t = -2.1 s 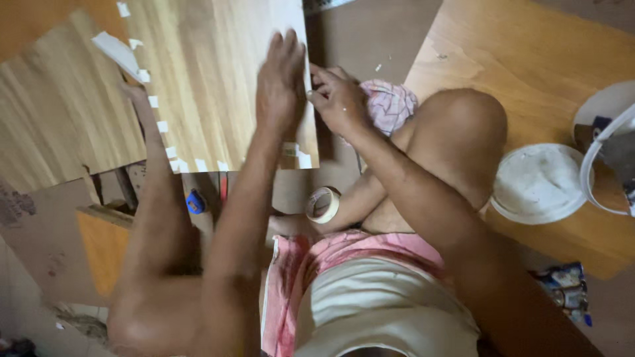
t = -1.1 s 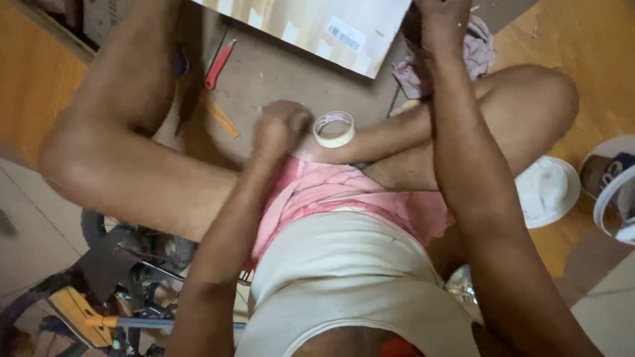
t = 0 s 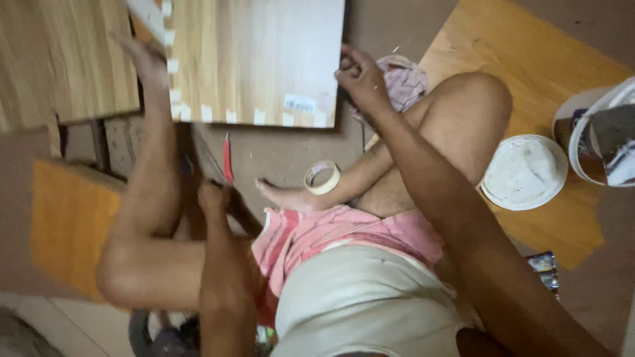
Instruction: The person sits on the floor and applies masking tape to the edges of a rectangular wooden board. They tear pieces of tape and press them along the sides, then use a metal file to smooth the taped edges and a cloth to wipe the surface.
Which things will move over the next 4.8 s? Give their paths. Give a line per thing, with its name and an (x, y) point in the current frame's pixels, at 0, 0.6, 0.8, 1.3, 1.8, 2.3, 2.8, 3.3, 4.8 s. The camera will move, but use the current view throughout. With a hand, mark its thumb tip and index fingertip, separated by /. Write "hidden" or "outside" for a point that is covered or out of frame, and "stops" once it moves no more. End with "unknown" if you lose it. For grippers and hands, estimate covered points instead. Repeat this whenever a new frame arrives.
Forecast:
long flat metal file: (217, 177) (241, 174) (248, 183) (282, 28) outside outside outside outside hidden
left hand: (230, 184)/(216, 185) (237, 181)/(238, 180) (250, 188)/(243, 182) (289, 87)/(268, 64) outside outside outside outside outside
right hand: (336, 76)/(341, 50) (336, 29)/outside outside outside outside outside outside outside outside

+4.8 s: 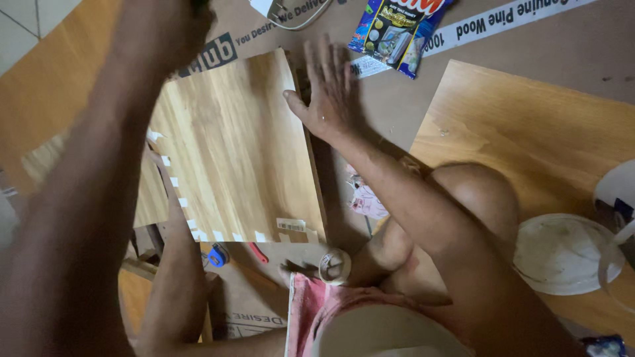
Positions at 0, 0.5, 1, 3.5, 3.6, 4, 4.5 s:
long flat metal file: hidden (250, 105) (263, 115) (295, 161) (299, 163) (304, 161) (326, 162)
left hand: (221, 25)/(209, 12) (258, 128)/(246, 89) (269, 129)/(259, 75) (291, 208)/(283, 172) (292, 214)/(283, 179) (303, 210)/(295, 174) (316, 208)/(311, 176)
right hand: (288, 95)/(314, 44) (289, 92)/(318, 36) (291, 91)/(293, 21) (310, 70)/(317, 53) (310, 74)/(315, 55) (319, 69)/(322, 60) (332, 76)/(332, 57)

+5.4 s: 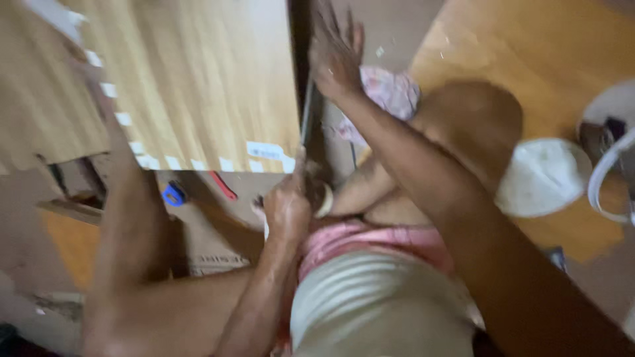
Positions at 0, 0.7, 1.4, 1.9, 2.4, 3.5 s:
long flat metal file: (307, 117) (302, 138) (307, 168) (270, 183) stops
pink checked cloth: (382, 101) (382, 101) (382, 101) (348, 120) (322, 20) hidden
left hand: (313, 177)/(300, 140) (286, 205)/(288, 171) (274, 221)/(272, 201) (255, 100)/(255, 82) outside outside
right hand: (323, 35)/(329, 5) (313, 65)/(317, 32) (323, 82)/(338, 38) (372, 108)/(364, 92) (350, 43)/(353, 3) unknown

